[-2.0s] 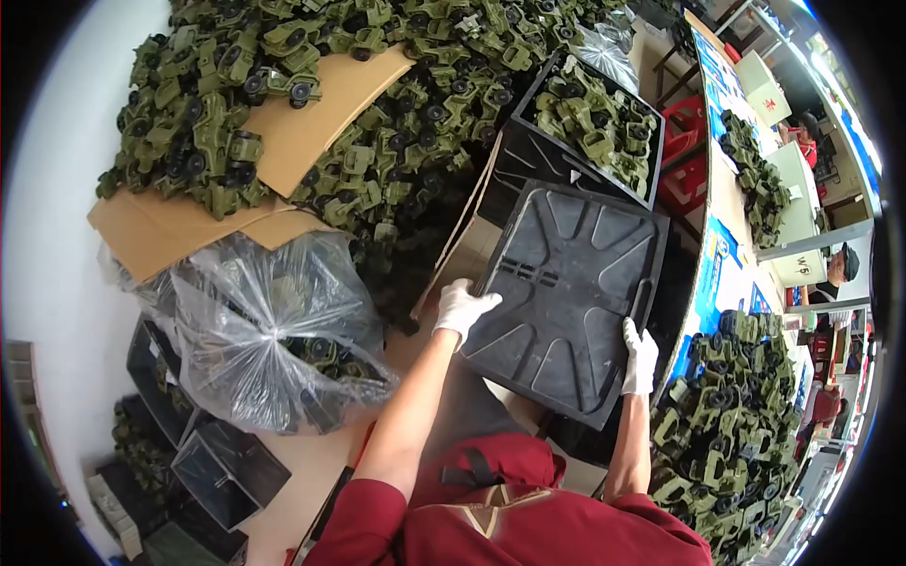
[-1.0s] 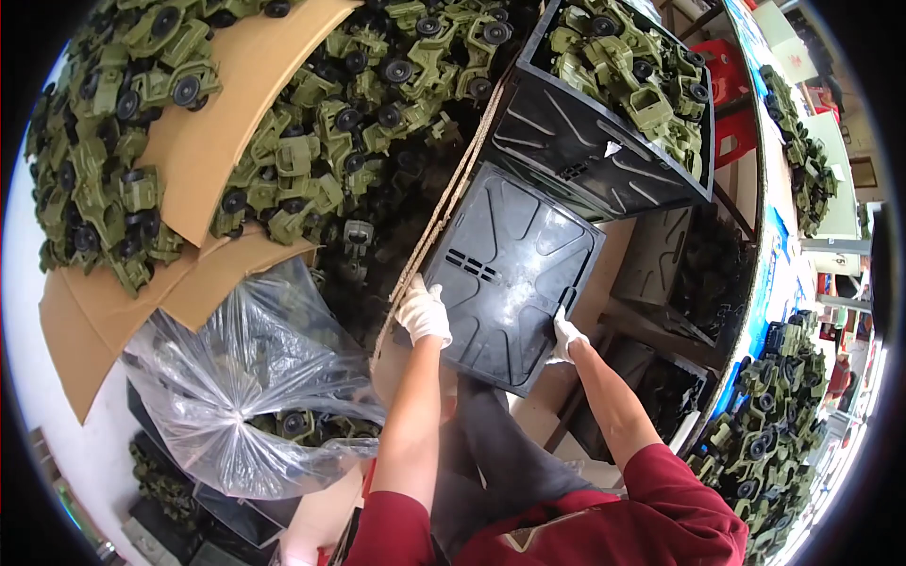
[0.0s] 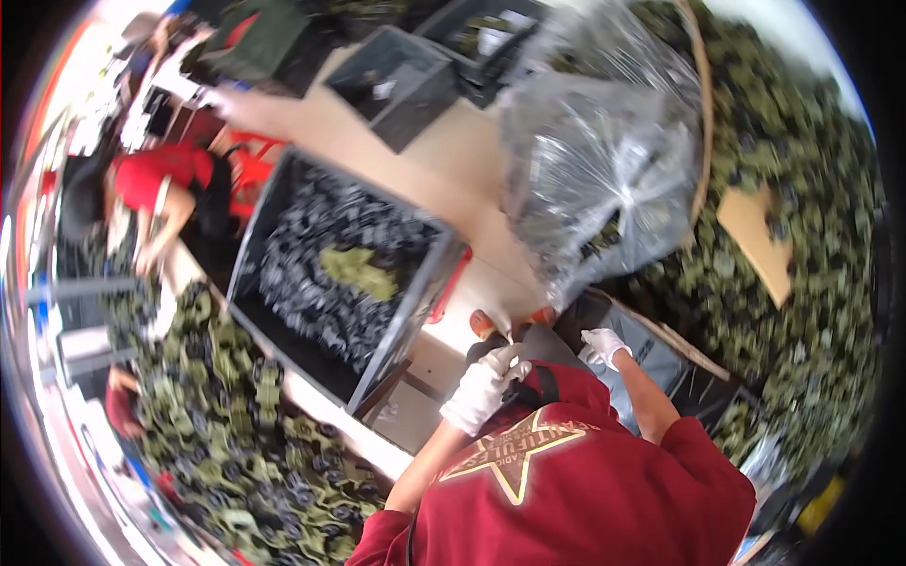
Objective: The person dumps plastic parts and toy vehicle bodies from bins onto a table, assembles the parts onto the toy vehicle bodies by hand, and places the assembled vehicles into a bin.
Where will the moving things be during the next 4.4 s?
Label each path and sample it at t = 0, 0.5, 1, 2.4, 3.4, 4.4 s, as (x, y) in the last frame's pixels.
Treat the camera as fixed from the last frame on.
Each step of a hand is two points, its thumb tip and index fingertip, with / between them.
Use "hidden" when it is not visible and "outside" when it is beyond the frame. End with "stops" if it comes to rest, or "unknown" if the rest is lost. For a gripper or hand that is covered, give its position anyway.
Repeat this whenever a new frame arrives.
green toy vehicle: (357, 272) (357, 272) (357, 272) (324, 265) (376, 407) (429, 423)
left hand: (526, 367)/(521, 350) (405, 396)/(410, 382) (451, 388)/(454, 388) (441, 382)/(451, 375) (389, 446)/(387, 465) (405, 420)/(389, 431)
right hand: (581, 330)/(580, 340) (427, 170)/(431, 160) (340, 254)/(320, 240) (287, 220)/(282, 219) (390, 368)/(376, 352) (317, 324)/(315, 318)

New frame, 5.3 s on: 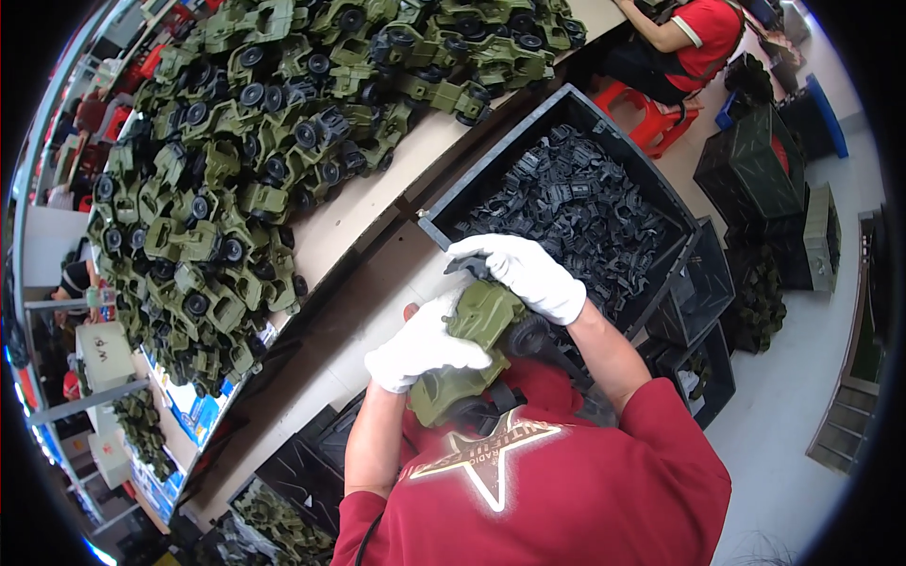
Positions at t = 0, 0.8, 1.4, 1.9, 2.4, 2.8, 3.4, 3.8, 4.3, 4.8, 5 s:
black plastic bin with taped corner: (562, 224) (562, 224) (562, 224) (562, 224) (562, 224) (562, 224) (562, 224) (562, 224) (596, 216) (579, 234) (572, 234)
green toy vehicle: (467, 350) (459, 352) (457, 363) (434, 369) (386, 363) (296, 299) (146, 124) hidden hidden hidden hidden
small black plastic part: (467, 265) (479, 264) (476, 278) (432, 297) (372, 302) hidden hidden hidden hidden hidden hidden
heap of black plastic parts: (569, 219) (569, 219) (569, 219) (569, 219) (569, 219) (569, 219) (569, 219) (569, 219) (569, 219) (582, 238) (572, 233)
left hand: (488, 363)/(486, 285) (485, 329)/(475, 281) (484, 338)/(470, 286) (414, 353)/(415, 280) (359, 317)/(373, 292) (247, 256)/(257, 243) (210, 266)/(182, 269) (194, 261)/(172, 263) (469, 288)/(463, 273) (510, 180)/(486, 167) (511, 163)/(491, 161)
right hand: (480, 271)/(452, 261) (505, 260)/(473, 252) (496, 275)/(471, 268) (453, 303)/(433, 288) (387, 325)/(374, 292) (322, 312)/(323, 253) (148, 154)/(177, 111) (259, 208)/(262, 186) (682, 229)/(697, 225) (661, 283)/(678, 274) (652, 291)/(667, 275)

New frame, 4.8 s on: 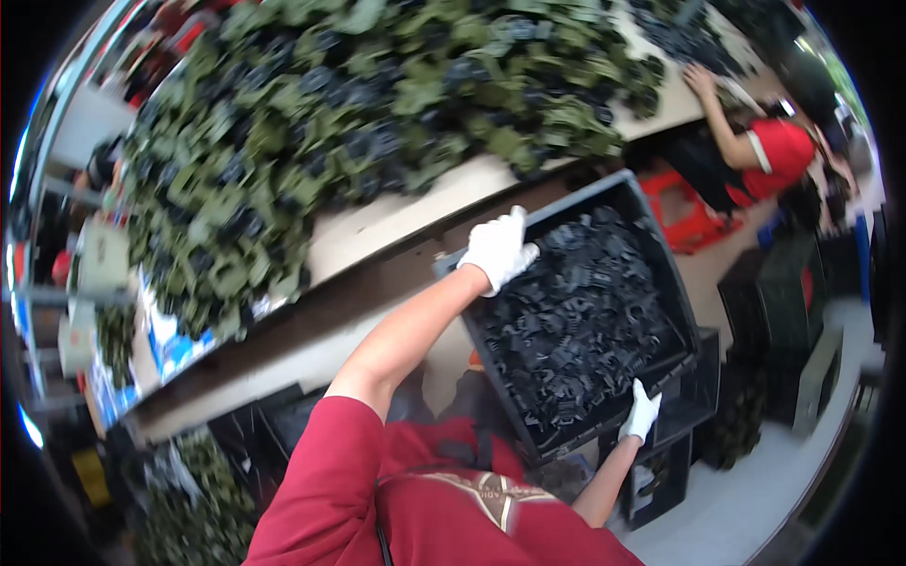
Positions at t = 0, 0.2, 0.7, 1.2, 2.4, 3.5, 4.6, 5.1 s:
black plastic bin with taped corner: (578, 314) (573, 310) (590, 330) (517, 422) (591, 378) (526, 414) (503, 412) (520, 393)
heap of black plastic parts: (578, 323) (572, 313) (578, 351) (534, 410) (549, 380) (529, 424) (491, 434) (517, 415)
left hand: (532, 247)/(514, 225) (540, 228)/(522, 218) (516, 293)/(495, 291) (429, 414)/(428, 377) (564, 489)/(547, 495) (646, 411)/(647, 413) (661, 382)/(659, 388) (642, 352)/(641, 355)
right hand: (636, 381)/(656, 377) (626, 385)/(646, 374) (717, 373)/(724, 348) unknown

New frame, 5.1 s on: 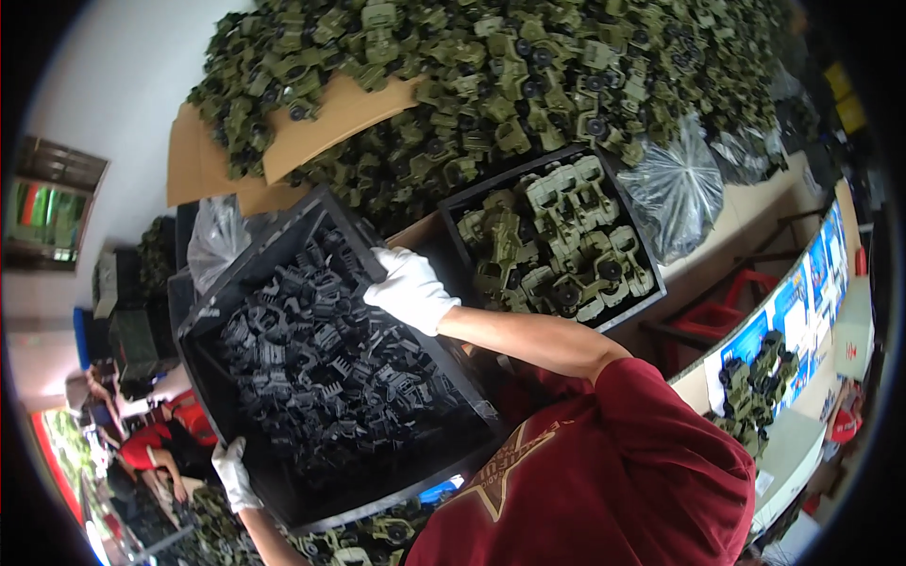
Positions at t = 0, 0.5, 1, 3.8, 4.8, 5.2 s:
black plastic bin with taped corner: (337, 365) (425, 368) (717, 336) (839, 276) (843, 275) (823, 286)
heap of black plastic parts: (328, 361) (399, 388) (725, 346) (826, 318) hidden hidden
left hand: (237, 441)/(235, 432) (264, 532)/(254, 519) outside (870, 309)/(868, 304) (857, 200)/(857, 190) (704, 247)/(695, 245)
right hand: (371, 289)/(371, 256) (504, 250)/(481, 190) (827, 234)/(808, 163) (812, 283)/(814, 275) (862, 327)/(862, 323) (862, 330)/(864, 328)

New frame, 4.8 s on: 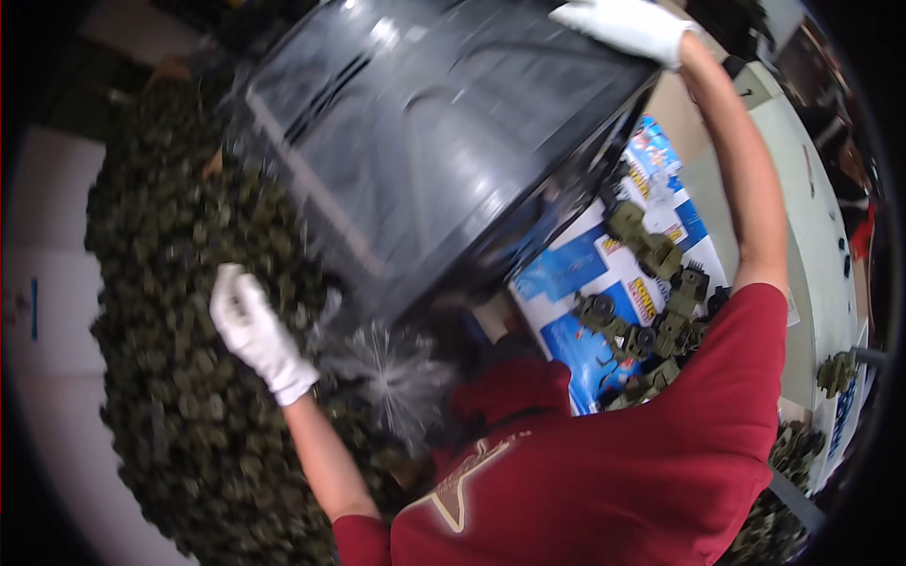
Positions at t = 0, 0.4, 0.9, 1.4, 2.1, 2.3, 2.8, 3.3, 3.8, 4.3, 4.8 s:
black plastic bin with taped corner: (446, 149) (495, 146) (474, 112) (403, 131) (376, 192) (375, 192) (370, 196) (371, 197) (377, 184) (369, 184) (369, 200)
heap of black plastic parts: hidden hidden hidden hidden (545, 113) (537, 113) (560, 117) (532, 136) (561, 121) (560, 112) (550, 117)
left hand: (259, 267)/(245, 255) (436, 432)/(438, 427) (380, 285)/(380, 257) (292, 232)/(300, 213) (257, 295)/(270, 291) (256, 302)/(268, 298) (252, 293)/(263, 288) (257, 296)/(266, 291) (257, 285)/(268, 283) (262, 296)/(278, 294) (259, 307)/(274, 303)
right hand: (568, 19)/outside outside (602, 19)/(596, 8) (524, 20)/(507, 20) (483, 203)/(443, 182) (507, 161)/(482, 149) (459, 113)/(455, 95) (542, 106)/(544, 87) (512, 184)/(490, 171) (393, 178)/(377, 141) (479, 160)/(474, 141)

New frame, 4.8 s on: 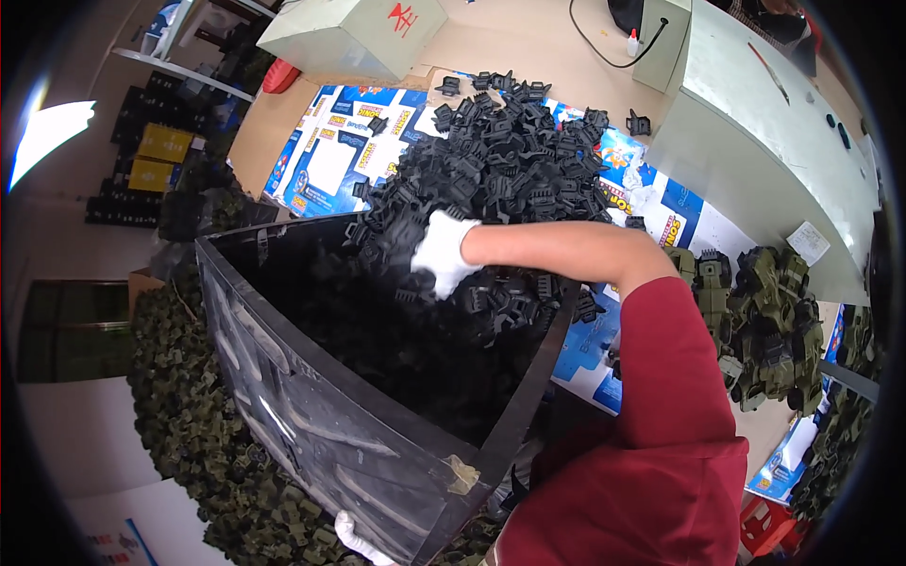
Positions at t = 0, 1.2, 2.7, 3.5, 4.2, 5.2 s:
black plastic bin with taped corner: (379, 375) (382, 377) (363, 420) (341, 454) (396, 409) (417, 456)
left hand: (348, 512)/(357, 501) (338, 488)/(346, 470) (358, 499)/(361, 468) (279, 451)/(267, 428) (284, 435)/(281, 434) (414, 526)/(412, 524)
right hand: (450, 290)/(435, 267) (430, 300)/(404, 288) (339, 499)/(329, 496) (317, 477)/(329, 475) (446, 253)/(477, 252) (405, 332)/(405, 312)

